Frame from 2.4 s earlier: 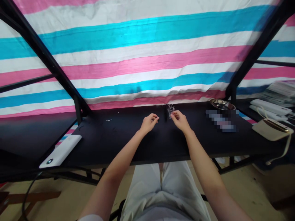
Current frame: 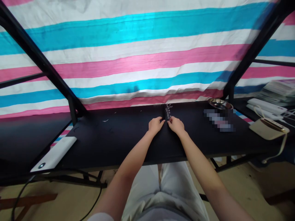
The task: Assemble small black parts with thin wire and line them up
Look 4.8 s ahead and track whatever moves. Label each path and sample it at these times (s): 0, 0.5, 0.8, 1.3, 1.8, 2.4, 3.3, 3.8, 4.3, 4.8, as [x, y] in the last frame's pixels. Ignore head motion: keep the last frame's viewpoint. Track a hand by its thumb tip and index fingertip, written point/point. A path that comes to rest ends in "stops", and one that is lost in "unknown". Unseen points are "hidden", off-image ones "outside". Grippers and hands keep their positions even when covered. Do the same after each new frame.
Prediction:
small black tube: [165, 120] [163, 118] [162, 119] [161, 118] [158, 113] [158, 115] [159, 116] [140, 110] [128, 113] [127, 113]
left hand: [164, 121]/[163, 120] [163, 116]/[163, 119] [162, 116]/[161, 120] [162, 117]/[159, 120] [160, 115]/[159, 116] [162, 117]/[161, 116] [163, 118]/[162, 118] [144, 111]/[143, 112] [130, 117]/[129, 118] [130, 116]/[128, 116]
right hand: [168, 122]/[169, 122] [163, 123]/[164, 122] [163, 123]/[163, 123] [162, 123]/[162, 123] [162, 120]/[163, 116] [162, 122]/[162, 115] [164, 125]/[161, 115] [167, 120]/[164, 115] [168, 120]/[164, 118] [170, 119]/[166, 118]

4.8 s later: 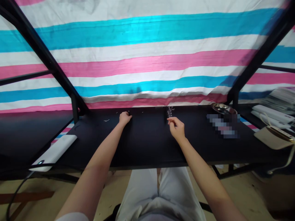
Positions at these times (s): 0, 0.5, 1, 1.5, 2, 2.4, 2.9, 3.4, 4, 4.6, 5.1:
small black tube: hidden hidden [166, 119] [161, 121] [151, 121] [151, 121] [149, 116] [149, 117] [149, 120] stops
left hand: [132, 117]/[130, 117] [140, 118]/[137, 117] [165, 125]/[168, 116] [159, 122]/[160, 120] [151, 122]/[150, 120] [151, 122]/[151, 121] [150, 118]/[147, 117] [149, 117]/[147, 115] [148, 118]/[147, 116] [151, 120]/[150, 118] [153, 122]/[152, 120]
right hand: [172, 122]/[168, 121] [178, 119]/[175, 117] [174, 123]/[171, 123] [170, 126]/[168, 123] [165, 126]/[168, 121] [165, 127]/[168, 121] [160, 126]/[157, 120] [157, 131]/[152, 125] [156, 132]/[151, 128] [157, 130]/[151, 126] [157, 130]/[151, 126]

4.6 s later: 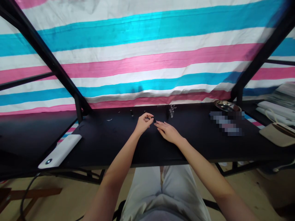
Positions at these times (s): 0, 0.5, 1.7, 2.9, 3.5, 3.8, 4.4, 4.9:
small black tube: [153, 119] [153, 120] [145, 116] [137, 113] stops
left hand: [154, 119]/[153, 117] [156, 120]/[154, 119] [148, 118]/[148, 118] [139, 115]/[137, 116] stops

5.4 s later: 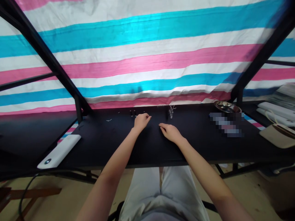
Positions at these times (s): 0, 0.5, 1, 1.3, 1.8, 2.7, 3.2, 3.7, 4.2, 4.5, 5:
small black tube: hidden [168, 114] [158, 119] [153, 118] [154, 119] [154, 118] [154, 118] [155, 120] [155, 122] stops
left hand: [150, 117]/[149, 118] [166, 121]/[168, 114] [159, 120]/[158, 119] [153, 120]/[152, 119] [153, 120]/[152, 119] [152, 117]/[151, 118] [153, 117]/[151, 118] [153, 118]/[151, 118] [155, 121]/[153, 120] [156, 122]/[155, 121] [156, 123]/[155, 121]
right hand: [162, 128]/[159, 126] [177, 117]/[177, 117] [171, 119]/[174, 118] [171, 118]/[172, 118] [171, 118]/[172, 118] [161, 123]/[162, 123] [162, 123]/[162, 123] [161, 123]/[162, 124] [160, 125]/[160, 125] [159, 125]/[160, 125] [158, 126]/[159, 126]

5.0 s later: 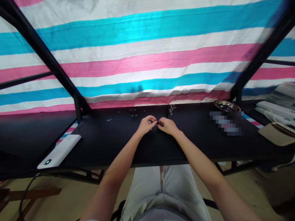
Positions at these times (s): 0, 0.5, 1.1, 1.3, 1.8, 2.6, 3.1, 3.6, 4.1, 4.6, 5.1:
small black tube: [156, 122] [156, 120] [152, 116] [145, 115] [141, 113] stops
small black tube: hidden hidden hidden hidden hidden hidden hidden [167, 112] [160, 116] [154, 119] [153, 118]
left hand: [157, 122]/[156, 121] [158, 123]/[156, 121] [154, 120]/[152, 120] [149, 118]/[146, 120] [142, 116]/[141, 117] [142, 116]/[140, 116] [155, 119]/[154, 119] [166, 117]/[168, 111] [161, 118]/[160, 116] [153, 120]/[152, 119] [152, 119]/[151, 119]
right hand: [158, 125]/[160, 125] [159, 124]/[160, 124] [158, 124]/[156, 121] [159, 123]/[157, 121] [159, 123]/[156, 122] [160, 123]/[157, 121] [166, 118]/[164, 118] [172, 118]/[172, 117] [169, 119]/[169, 115] stops

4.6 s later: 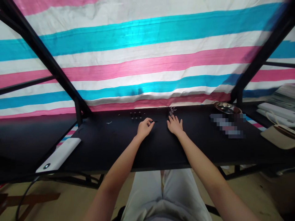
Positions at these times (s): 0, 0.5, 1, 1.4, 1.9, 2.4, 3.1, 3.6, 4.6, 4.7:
small clear insert with wire: [171, 114] [171, 114] [160, 118] [159, 119] [160, 120] [160, 118] [159, 120] [159, 121] hidden hidden
right hand: [168, 121]/[169, 116] [168, 120]/[170, 115] [163, 121]/[166, 124] [163, 120]/[167, 124] [163, 120]/[168, 124] [165, 117]/[164, 115] [160, 119]/[160, 119] [160, 120]/[160, 121] stops

